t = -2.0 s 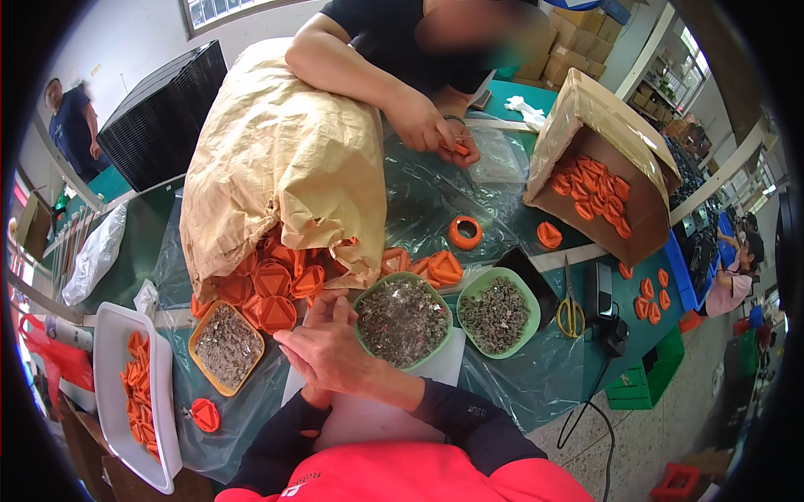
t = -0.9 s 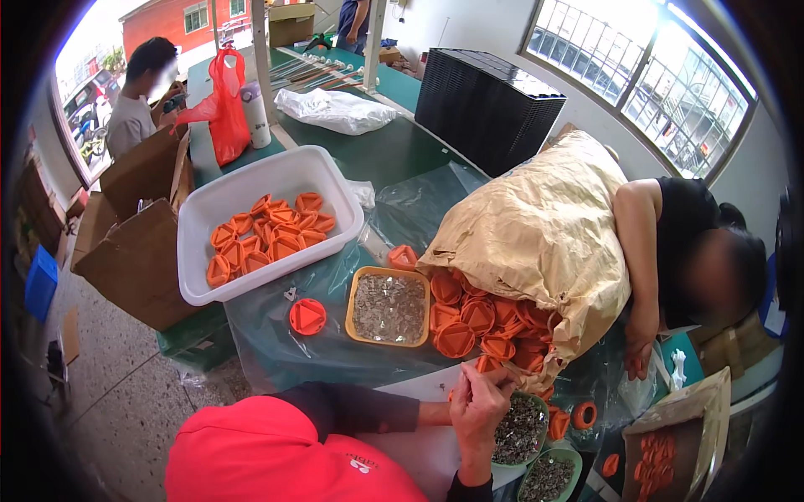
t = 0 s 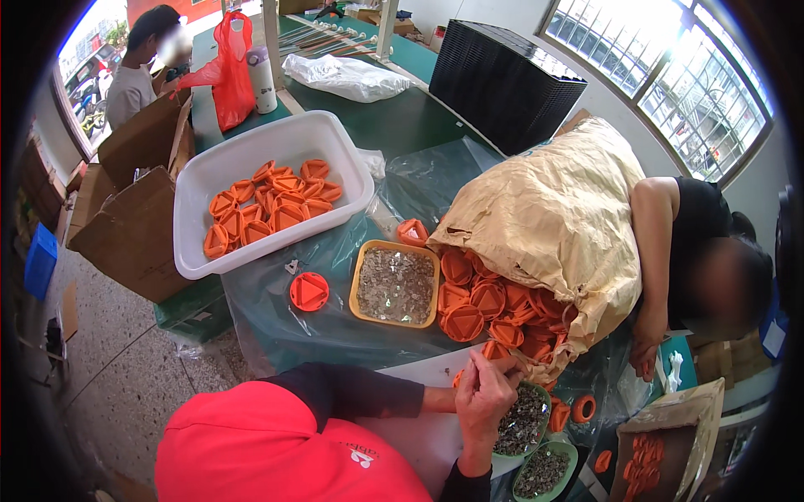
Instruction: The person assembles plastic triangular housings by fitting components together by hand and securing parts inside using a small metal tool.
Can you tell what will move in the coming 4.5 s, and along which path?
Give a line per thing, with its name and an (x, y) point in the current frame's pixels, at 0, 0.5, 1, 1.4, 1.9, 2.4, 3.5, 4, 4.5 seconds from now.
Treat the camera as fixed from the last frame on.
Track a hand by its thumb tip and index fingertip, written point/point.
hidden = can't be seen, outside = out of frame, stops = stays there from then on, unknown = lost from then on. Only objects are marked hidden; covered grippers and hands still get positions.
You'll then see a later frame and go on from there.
left hand: (492, 363)/(513, 364) (497, 370)/(505, 364) (503, 371)/(507, 363) (499, 366)/(504, 357) (498, 366)/(505, 359) (499, 358)/(503, 359) (511, 368)/(513, 367) stops
right hand: (478, 363)/(480, 352) (453, 356)/(458, 346) (469, 365)/(478, 359) (469, 361)/(479, 357) (465, 352)/(472, 348) (548, 371)/(541, 375) (601, 395)/(610, 392) (625, 399)/(634, 388) (620, 396)/(625, 389)

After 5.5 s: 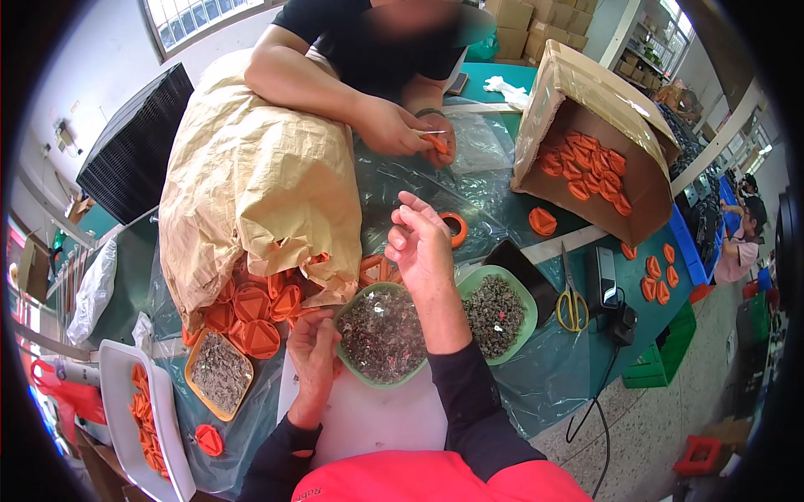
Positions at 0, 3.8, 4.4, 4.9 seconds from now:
right hand: (406, 209)/(407, 195) (388, 214)/(387, 203) (387, 216)/(385, 206) (409, 210)/(416, 190)

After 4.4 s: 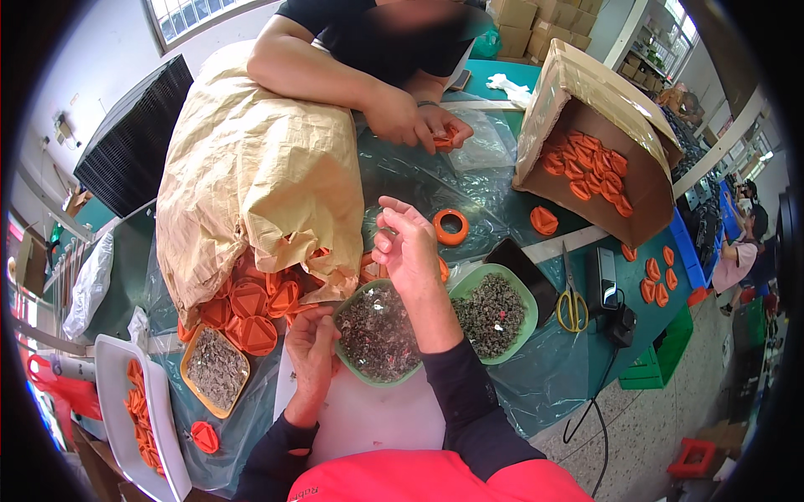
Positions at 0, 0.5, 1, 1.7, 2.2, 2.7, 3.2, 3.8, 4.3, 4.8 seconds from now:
round orange plastic housing with triangular insert: (446, 137) (446, 137) (446, 137) (446, 137) (446, 137) (446, 137) (446, 137) (336, 235) (334, 238) (328, 242)
left hand: (330, 316)/(334, 311) (329, 317)/(333, 313) (329, 317)/(332, 313) (329, 317)/(332, 313) (329, 317)/(333, 312) (328, 317)/(331, 312) (331, 318)/(334, 313) (337, 317)/(340, 310) (327, 314)/(330, 306) (313, 295)/(323, 281)
right hand: (389, 211)/(387, 201) (411, 205)/(419, 186) (408, 205)/(408, 190) (344, 234)/(334, 230) (340, 237)/(330, 236) (339, 237)/(330, 236) (339, 242)/(330, 238) (381, 204)/(356, 210) (369, 212)/(355, 215) (364, 216)/(355, 219)

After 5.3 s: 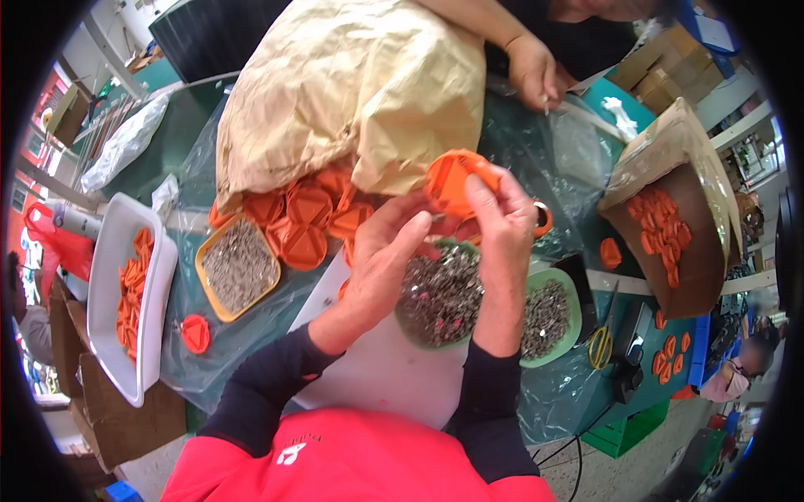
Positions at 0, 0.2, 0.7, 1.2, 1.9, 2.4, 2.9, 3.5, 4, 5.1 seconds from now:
round orange plastic housing with triangular insert: (460, 183) (445, 196) (449, 213) (438, 236) (408, 240) (409, 239) (407, 238) (404, 237) (400, 238) (394, 232)
small thin metal tool: (545, 103) (545, 103) (545, 103) (536, 195) (422, 209) (408, 208) (399, 203) (396, 203) (403, 213) (392, 215)
left hand: (426, 216)/(433, 193) (418, 210)/(428, 197) (413, 215)/(419, 216) (426, 225)/(437, 225) (431, 238)/(432, 200) (428, 230)/(440, 203) (422, 228)/(446, 206) (421, 227)/(443, 203) (420, 228)/(431, 200) (422, 232)/(422, 205)
right hand: (477, 178)/(466, 168) (455, 184)/(443, 182) (510, 169)/(525, 160) (542, 165)/(532, 154) (451, 207)/(447, 205) (456, 204)/(446, 202) (454, 202)/(442, 202) (455, 205)/(441, 202) (458, 215)/(447, 207) (458, 215)/(445, 199)

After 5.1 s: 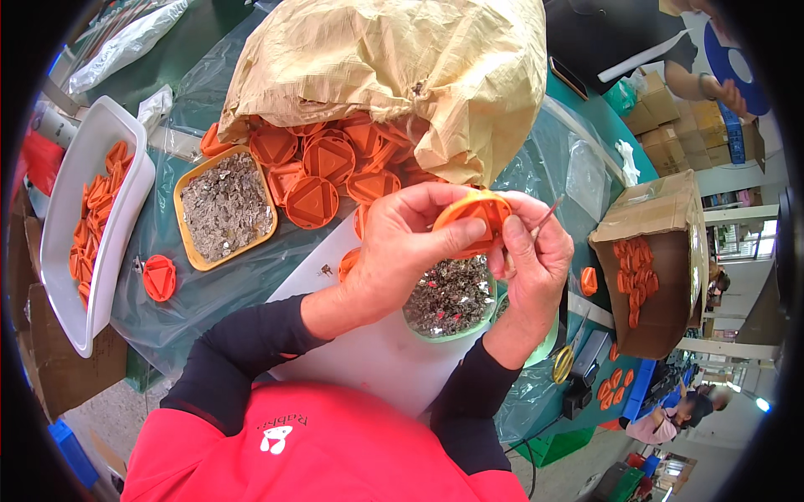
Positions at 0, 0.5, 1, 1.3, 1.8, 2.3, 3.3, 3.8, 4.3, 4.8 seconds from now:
round orange plastic housing with triangular insert: (474, 225) (485, 262) (494, 269) (478, 255) (488, 227) (426, 266) (223, 252) (224, 245) (223, 242) (231, 241)
small thin metal tool: (539, 226) (548, 240) (559, 247) (549, 251) (565, 237) (515, 275) (297, 255) hidden hidden hidden
left hand: (480, 226)/(479, 197) (487, 273)/(503, 240) (491, 288)/(507, 264) (485, 263)/(493, 237) (497, 225)/(501, 199) (430, 268)/(430, 231) (220, 253)/(226, 224) (197, 229)/(227, 215) (195, 224)/(225, 216) (206, 228)/(239, 215)
right hand: (512, 218)/(503, 198) (521, 250)/(515, 232) (527, 269)/(522, 246) (500, 260)/(506, 230) (518, 216)/(521, 196) (464, 264)/(460, 228) (287, 244)/(283, 232) (283, 243)/(277, 229) (284, 246)/(280, 238) (278, 250)/(278, 245)

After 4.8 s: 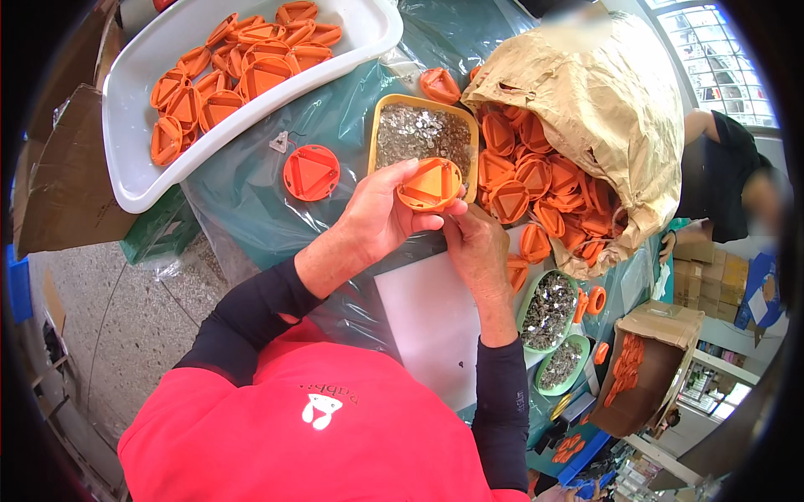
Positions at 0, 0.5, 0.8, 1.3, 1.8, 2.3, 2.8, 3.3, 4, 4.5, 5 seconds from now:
round orange plastic housing with triangular insert: (430, 184) (431, 179) (399, 178) (393, 169) (448, 242) (512, 292) (509, 286) (504, 285) (502, 290) (504, 290) (513, 281)
small thin metal tool: hidden hidden (426, 208) (418, 191) (501, 232) (551, 297) (540, 294) (536, 293) (547, 292) (541, 285) (546, 294)
left hand: (413, 157)/(448, 167) (424, 154)/(455, 163) (394, 157)/(421, 162) (393, 148)/(414, 151) (466, 224)/(473, 221) (542, 277)/(535, 284) (537, 269)/(533, 274) (532, 268)/(525, 273) (530, 274)/(523, 276) (527, 271)/(524, 276) (520, 292)/(534, 263)
right hand: (452, 216)/(453, 211) (454, 213)/(452, 209) (433, 214)/(434, 209) (429, 204)/(431, 201) (495, 227)/(493, 231) (548, 297)/(558, 291) (539, 292)/(549, 286) (535, 290)/(544, 286) (538, 292)/(540, 287) (537, 285)/(532, 283) (545, 291)/(540, 291)

